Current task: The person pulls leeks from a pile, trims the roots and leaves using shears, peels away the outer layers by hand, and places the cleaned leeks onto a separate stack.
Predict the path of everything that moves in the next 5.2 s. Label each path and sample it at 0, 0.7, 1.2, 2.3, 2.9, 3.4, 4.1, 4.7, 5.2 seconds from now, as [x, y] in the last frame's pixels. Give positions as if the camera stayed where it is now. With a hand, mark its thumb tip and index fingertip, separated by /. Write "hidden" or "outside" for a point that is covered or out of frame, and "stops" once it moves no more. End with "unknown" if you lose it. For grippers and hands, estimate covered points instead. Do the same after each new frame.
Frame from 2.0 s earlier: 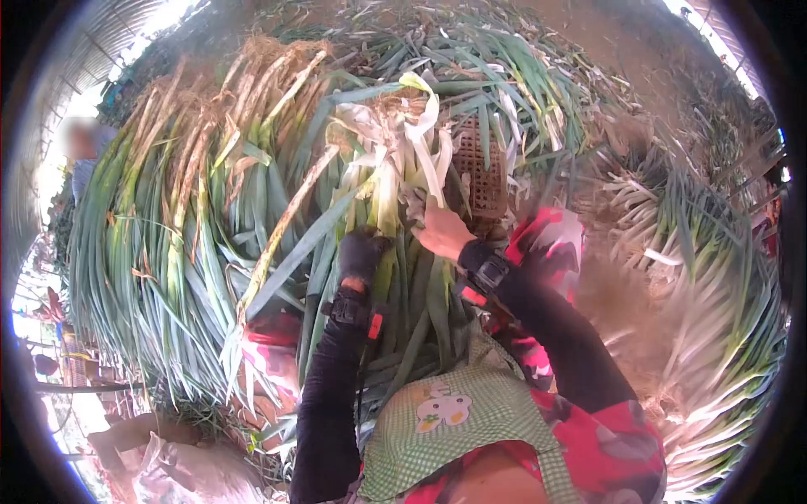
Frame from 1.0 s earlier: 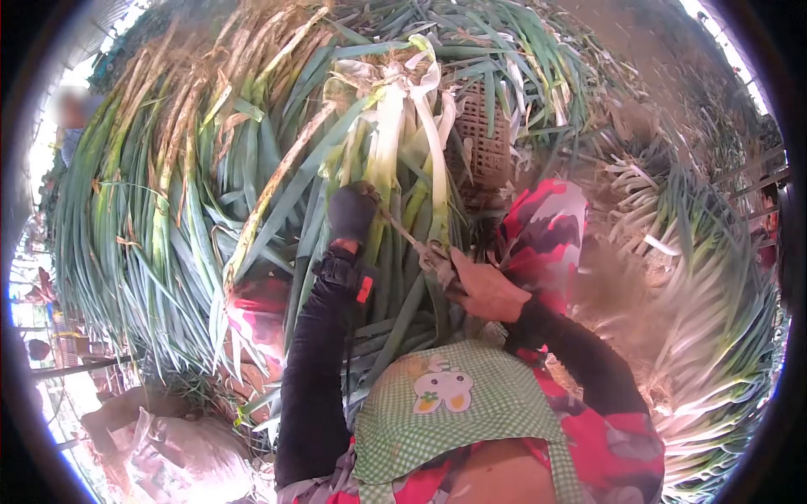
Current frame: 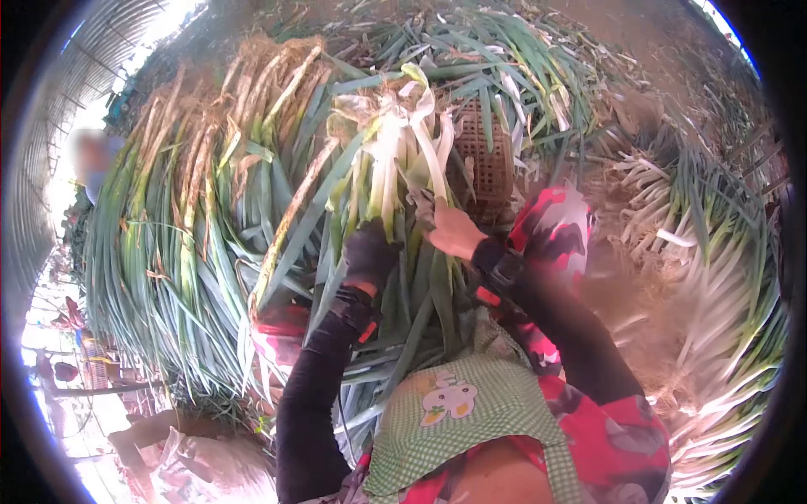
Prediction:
metal shears: [421, 205] [421, 145] [430, 190] [426, 155] [433, 187] [437, 195] [444, 242] [429, 235] [426, 231]
leek: [380, 220] [380, 205] [401, 261] [401, 259] [388, 257] [388, 251] [399, 257] stops
leek: [272, 256] [272, 256] [272, 256] [272, 256] [272, 256] [301, 241] [346, 219] [343, 212] [361, 218]
left hand: [394, 240]/[381, 229] [377, 225]/[377, 214] [406, 279]/[410, 257] [398, 282]/[395, 265] [383, 198]/[381, 184] [405, 161]/[394, 146] [365, 229]/[356, 207] [369, 233]/[356, 223] [363, 234]/[364, 229]
right hand: [431, 231]/[443, 203] [424, 162]/[437, 139] [429, 216]/[446, 195] [425, 186]/[445, 167] [437, 225]/[452, 189] [450, 206]/[460, 201] [451, 280]/[464, 254] [440, 278]/[452, 247] [434, 264]/[449, 240]

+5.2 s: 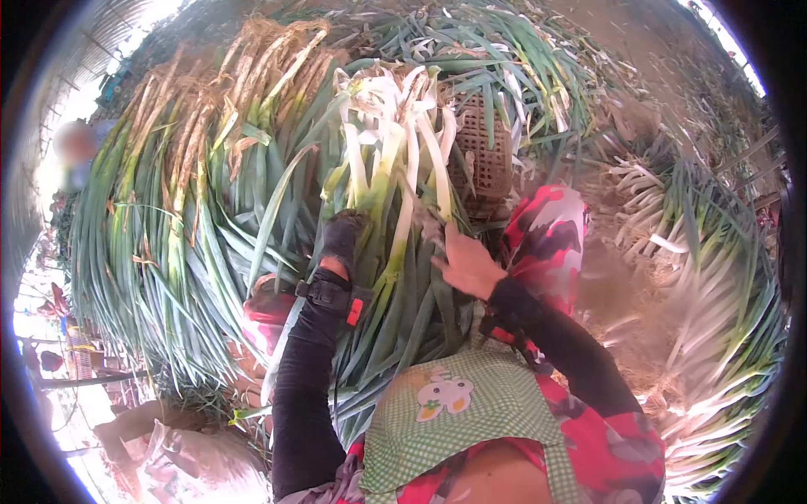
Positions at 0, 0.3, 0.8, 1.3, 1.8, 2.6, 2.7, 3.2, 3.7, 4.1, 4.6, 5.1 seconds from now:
metal shears: [429, 223] [428, 180] [428, 124] [430, 152] [429, 185] [448, 195] [455, 204] [438, 236] [424, 233] [429, 223] [427, 142] [423, 146]
leek: [357, 208] [355, 202] [346, 198] [347, 183] hidden hidden hidden hidden hidden hidden hidden hidden
leek: hidden hidden hidden hidden [195, 219] [363, 182] [377, 186] [374, 205] [375, 212] [388, 194] [389, 193] [378, 188]
left hand: [361, 225]/[362, 219] [358, 222]/[359, 219] [333, 210]/[332, 207] [384, 220]/[368, 212] [239, 215]/[227, 210] [367, 201]/[344, 191] [391, 204]/[366, 192] [372, 227]/[354, 213] [382, 231]/[368, 211] [389, 222]/[383, 206] [400, 225]/[384, 203] [381, 215]/[371, 187]
right hand: [437, 258]/[452, 234] [428, 204]/[448, 187] [425, 142]/[443, 131] [429, 166]/[439, 156] [426, 213]/[437, 184] [444, 225]/[464, 198] [452, 242]/[472, 213] [446, 285]/[463, 249] [434, 267]/[451, 244] [440, 255]/[454, 233] [429, 165]/[446, 149] [422, 168]/[441, 158]

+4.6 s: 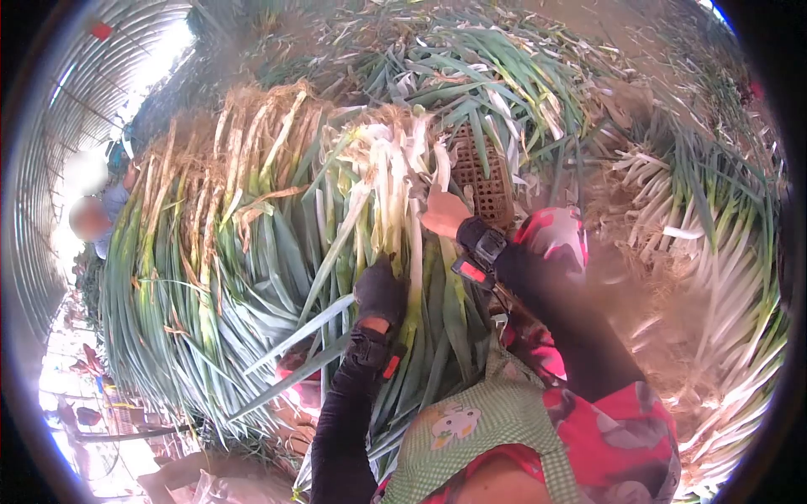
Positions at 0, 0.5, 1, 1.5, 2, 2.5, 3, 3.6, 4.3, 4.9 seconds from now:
metal shears: [419, 190] [415, 196] [428, 270] [410, 263] [393, 257] [421, 252] [445, 274] [411, 299] [401, 187] [399, 196]
leek: [392, 246] [382, 241] [386, 284] [363, 270] [363, 270] [363, 270] hidden hidden hidden hidden
leek: hidden hidden hidden [197, 331] [200, 304] [221, 286] [378, 257] [362, 253] [367, 245] [361, 250]
left hand: [405, 278]/[387, 259] [386, 271]/[372, 245] [385, 312]/[372, 288] [268, 305]/[265, 298] [217, 312]/[200, 304] [243, 305]/[242, 289] [386, 274]/[366, 260] [368, 277]/[350, 265] [364, 278]/[358, 275] [354, 283]/[355, 287]
right hand: [424, 213]/[438, 193] [417, 219]/[435, 203] [439, 305]/[450, 275] [411, 226]/[420, 203] [411, 295]/[410, 252] [432, 286]/[442, 251] [453, 321]/[465, 293] [428, 331]/[438, 304] [406, 212]/[419, 199] [404, 226]/[422, 205]

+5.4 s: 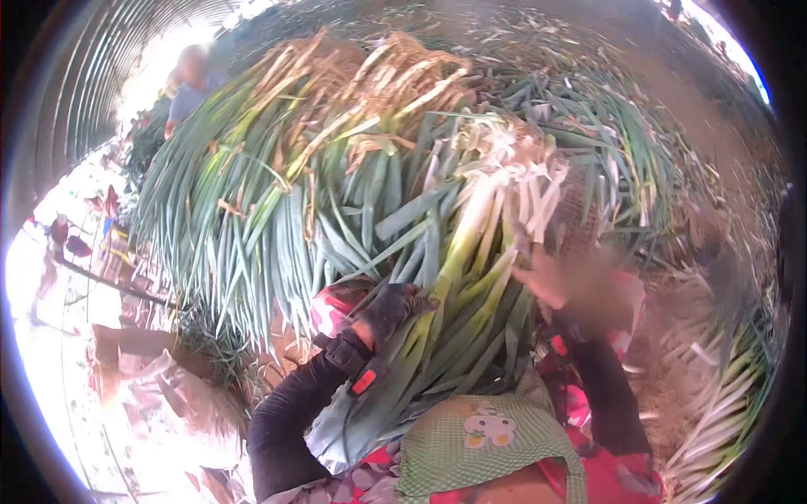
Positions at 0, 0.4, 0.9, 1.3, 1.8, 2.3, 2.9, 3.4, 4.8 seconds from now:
metal shears: [522, 244] [520, 264] [507, 260] [551, 285] [514, 292] [513, 275] [523, 285] [517, 275] [512, 282]
leek: [454, 258] [450, 232] stops
leek: [298, 170] [298, 170] [354, 191] [463, 228] [459, 235] [462, 232] [473, 238] [482, 231] [451, 256]
left hand: [432, 300]/[423, 303] [289, 198]/[281, 189] [347, 208]/[354, 206] [461, 245]/[466, 241] [448, 243]/[450, 238] [450, 249]/[450, 236] [475, 271]/[478, 249] [484, 248]/[478, 232] [461, 278]/[447, 258]
right hand: [517, 266]/[534, 243] [508, 293]/[526, 263] [504, 291]/[522, 261] [532, 313]/[551, 292] [506, 331]/[525, 309] [512, 306]/[528, 291] [516, 316]/[535, 296] [514, 306]/[532, 289] [509, 315]/[527, 297]

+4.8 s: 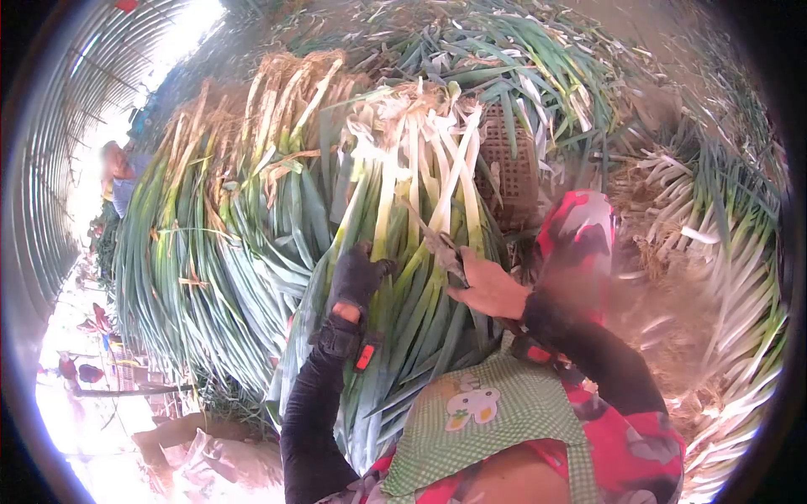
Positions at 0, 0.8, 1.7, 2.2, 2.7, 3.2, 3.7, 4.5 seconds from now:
metal shears: [441, 248] [406, 174] [420, 195] [483, 201] hidden hidden hidden hidden
leek: [349, 220] [349, 220] [349, 220] [370, 264] [338, 204] [317, 205] [367, 214] hidden
leek: [380, 246] [386, 251] [392, 270] [390, 230] [390, 230] [390, 230] hidden hidden
bunch of leeks: hidden hidden hidden hidden [437, 245] [429, 242] [430, 235] [378, 236]
left hand: [394, 263]/[376, 249] [399, 275]/[386, 269] [402, 306]/[391, 298] [382, 305]/[378, 277] [344, 211]/[339, 209] [329, 200]/[326, 187] [365, 200]/[368, 196] [346, 201]/[350, 189]
right hand: [450, 282]/[464, 256] [419, 205]/[428, 191] [434, 229]/[445, 207] [481, 233]/[499, 211] [496, 196]/[508, 168] [423, 218]/[441, 203] [435, 203]/[431, 187] [388, 220]/[405, 172]

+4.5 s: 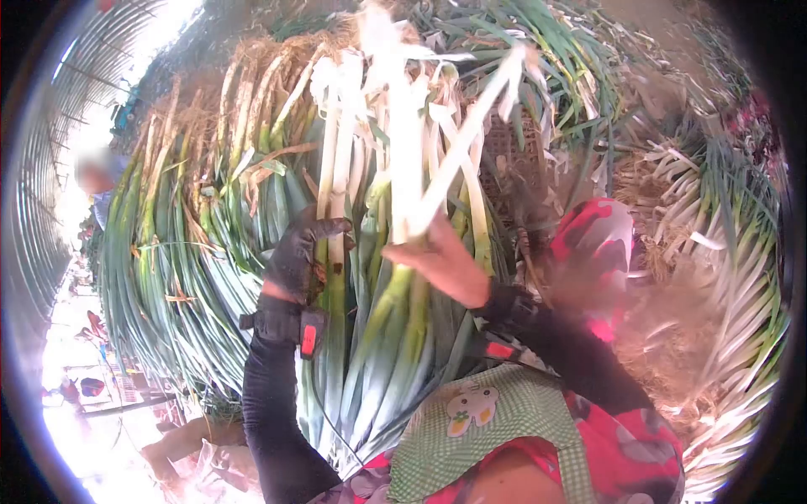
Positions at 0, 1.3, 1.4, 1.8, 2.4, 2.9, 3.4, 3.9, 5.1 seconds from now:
bunch of leeks: [378, 258] [316, 378] [329, 381] [372, 399] [329, 368] [365, 365] [337, 383] [343, 376] [336, 359]
handful of leek skins and leaves: hidden [374, 197] [402, 204] [486, 129] [527, 132] [592, 125] hidden hidden hidden
handful of leek skins: hidden hidden hidden hidden hidden hidden [404, 299] [404, 299] [409, 374]
left hand: [340, 226]/[342, 205] [365, 486]/[348, 426] [380, 481]/[369, 426] [397, 470]/[388, 430] [352, 415]/[347, 401] [392, 428]/[370, 390] [367, 473]/[360, 418] [355, 443]/[346, 393] [354, 424]/[349, 369]
right hand: [393, 253]/[410, 189] [382, 233]/[363, 212] [397, 271]/[373, 242] [471, 39]/[472, 33] [529, 47]/outside [344, 206]/[374, 187] [520, 67]/[517, 48] [363, 213]/[363, 168] [392, 336]/[366, 324]

